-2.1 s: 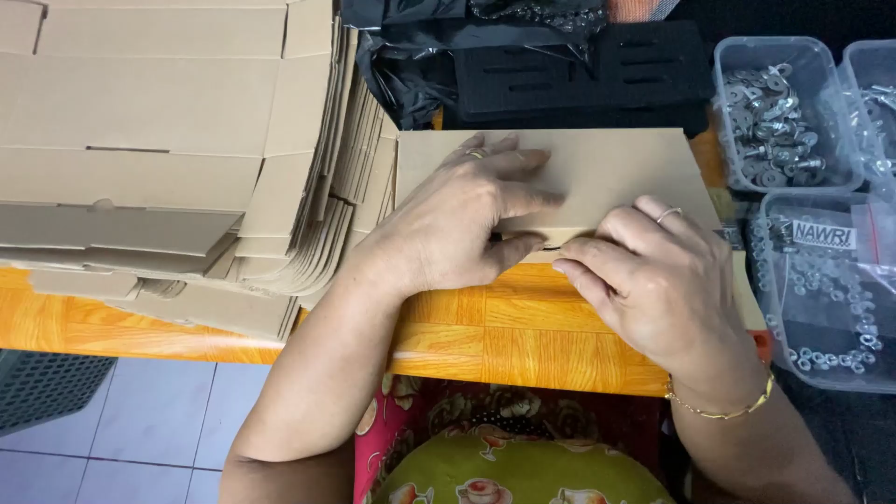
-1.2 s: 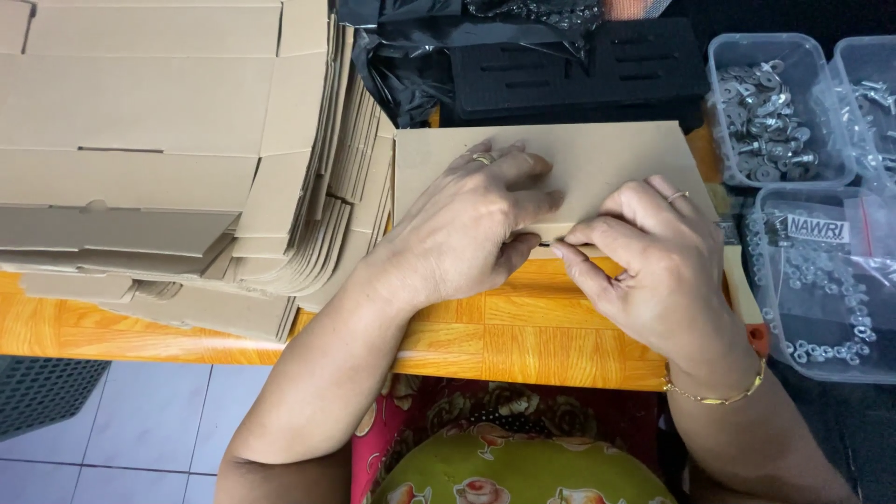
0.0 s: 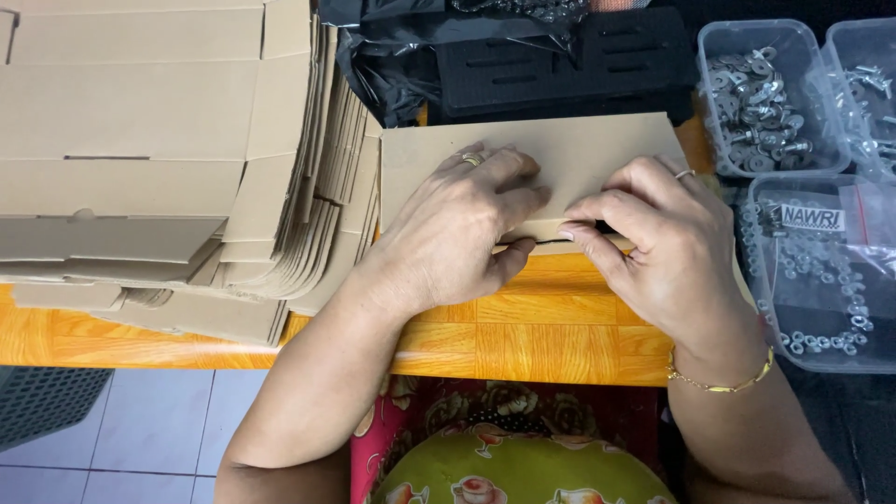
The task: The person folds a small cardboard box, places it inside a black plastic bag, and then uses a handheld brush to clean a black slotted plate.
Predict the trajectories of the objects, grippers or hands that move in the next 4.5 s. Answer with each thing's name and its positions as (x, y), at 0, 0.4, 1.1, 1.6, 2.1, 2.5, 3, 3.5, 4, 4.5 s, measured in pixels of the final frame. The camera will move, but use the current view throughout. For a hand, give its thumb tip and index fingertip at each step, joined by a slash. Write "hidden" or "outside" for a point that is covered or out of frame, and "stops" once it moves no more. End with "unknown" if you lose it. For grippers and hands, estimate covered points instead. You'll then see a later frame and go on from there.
left hand: (522, 249)/(547, 197) (501, 251)/(529, 204) (494, 211)/(523, 218) (531, 228)/(516, 213) (522, 225)/(527, 204) (510, 217)/(526, 221) (520, 218)/(531, 219) (521, 221)/(533, 218) (519, 213)/(536, 216) (520, 207)/(538, 212)
right hand: (565, 217)/(578, 211) (571, 211)/(580, 203) (568, 215)/(579, 203) (553, 231)/(570, 228) (554, 239)/(566, 240) (566, 233)/(572, 233) (549, 238)/(565, 234) (554, 242)/(568, 232) (546, 231)/(583, 234) (562, 224)/(580, 208)

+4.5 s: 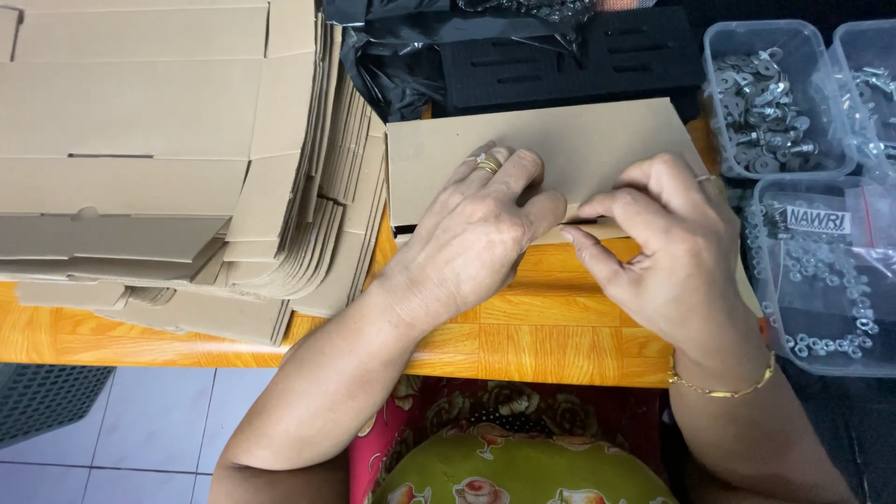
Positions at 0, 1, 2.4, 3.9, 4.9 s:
left hand: (523, 207)/(541, 213) (552, 230)/(539, 202) (543, 217)/(552, 204) (562, 197)/(564, 194) (563, 209)/(563, 203)
right hand: (565, 224)/(584, 209) (603, 212)/(616, 228) (565, 233)/(579, 222) (578, 228)/(579, 230) (574, 235)/(583, 234)

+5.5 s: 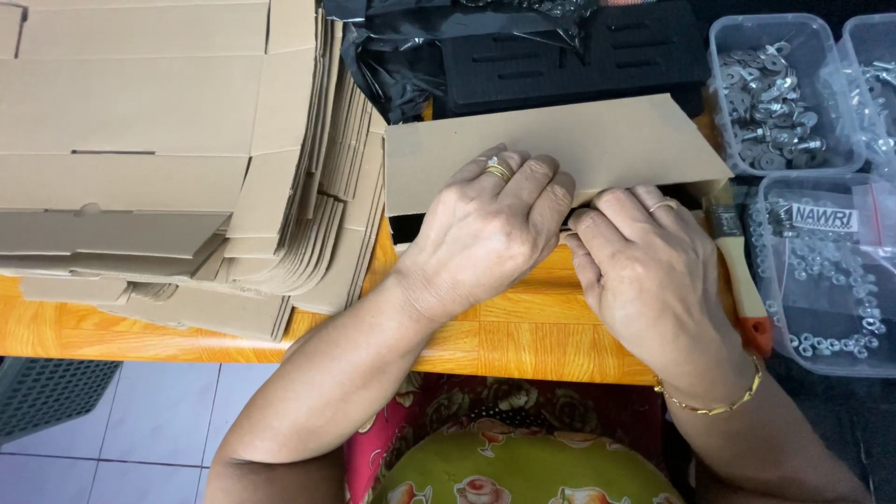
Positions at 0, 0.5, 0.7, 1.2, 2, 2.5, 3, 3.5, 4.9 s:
left hand: (549, 178)/(563, 179) (552, 182)/(560, 183) (554, 184)/(561, 181) (541, 174)/(558, 177) (580, 206)/(559, 224) (580, 206)/(557, 234) (579, 211)/(554, 234) (572, 209)/(547, 238) (588, 208)/(553, 236)
right hand: (575, 234)/(581, 229) (572, 224)/(577, 229) (576, 219)/(573, 227) (568, 224)/(580, 227) (579, 220)/(590, 229) (579, 248)/(602, 241) (573, 256)/(599, 242) (578, 250)/(597, 243) (627, 194)/(632, 186)

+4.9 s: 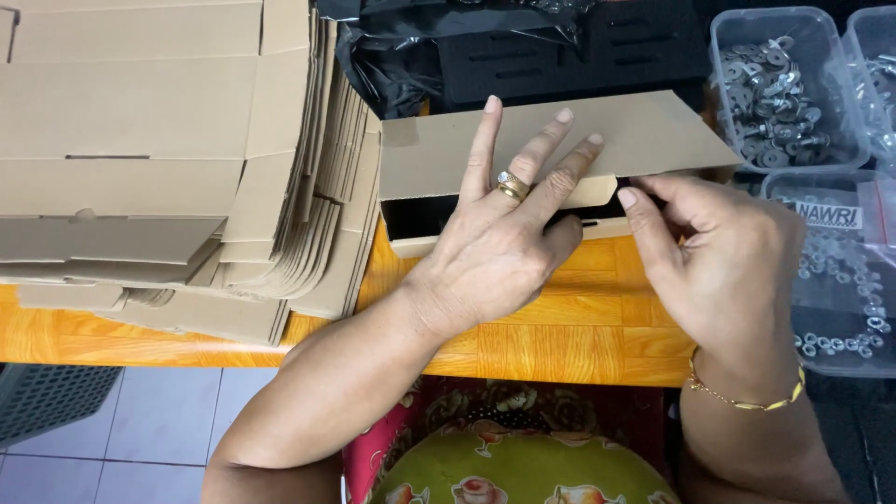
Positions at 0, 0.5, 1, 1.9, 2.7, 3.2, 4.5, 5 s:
left hand: (586, 208)/(551, 237) (576, 201)/(561, 232) (578, 209)/(556, 196) (568, 202)/(552, 195) (568, 206)/(554, 188) (567, 210)/(547, 209) (488, 246)/(478, 217) (486, 232)/(491, 232)
right hand: (627, 193)/(631, 184) (611, 189)/(611, 186) (602, 222)/(605, 226) (598, 212)/(607, 221) (588, 218)/(599, 226) (587, 228)/(588, 230) (544, 232)/(548, 204) (551, 230)/(544, 228)

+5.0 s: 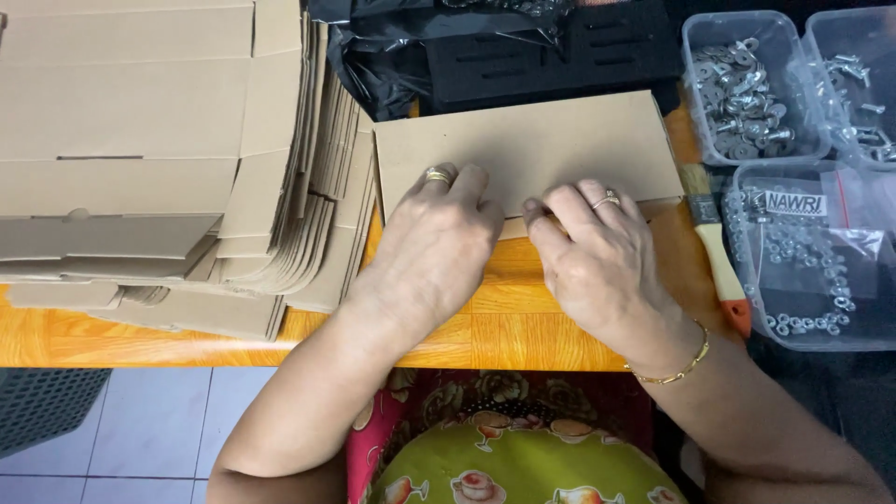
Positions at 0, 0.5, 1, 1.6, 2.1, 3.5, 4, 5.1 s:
small brown cardboard box: (524, 168) (522, 169) (524, 173) (518, 211) (517, 206) (524, 202) stops
left hand: (478, 226)/(482, 226) (488, 249)/(498, 165) (503, 227)/(517, 173) (390, 183)/(360, 187) (501, 194)/(485, 130) (471, 192)/(380, 131) (462, 199)/(361, 128) (452, 195)/(366, 140)
right hand: (540, 222)/(533, 220) (497, 259)/(501, 186) (630, 208)/(666, 161) (655, 235)/(668, 231) (521, 251)/(554, 157) (635, 211)/(652, 209) (593, 193)/(658, 119) (608, 197)/(659, 128)

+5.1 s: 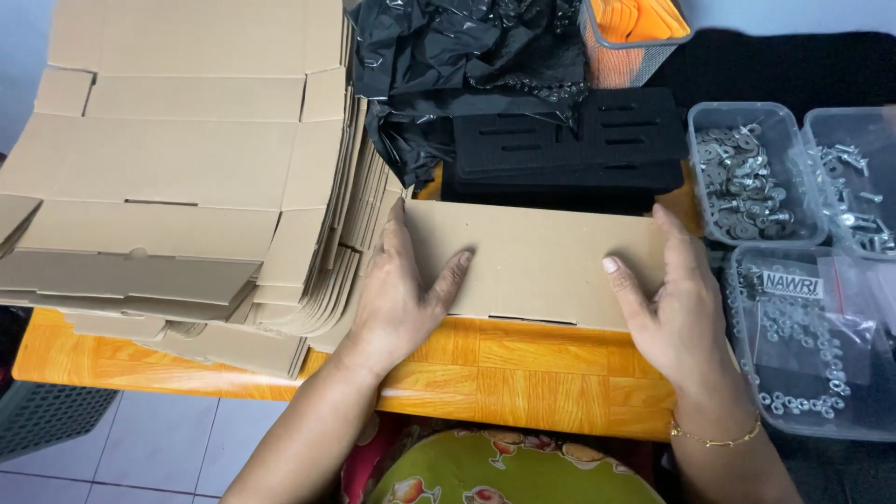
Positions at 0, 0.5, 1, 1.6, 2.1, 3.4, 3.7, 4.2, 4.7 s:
left hand: (469, 257)/(395, 200) (465, 257)/(396, 186) (530, 288)/(527, 218) (547, 267)/(540, 204) (527, 278)/(525, 205) stops
right hand: (613, 268)/(663, 208) (625, 266)/(674, 210) (513, 322)/(540, 236) (511, 323)/(527, 245) (552, 289)/(590, 211) (559, 297)/(588, 211) (556, 300)/(585, 213) stops

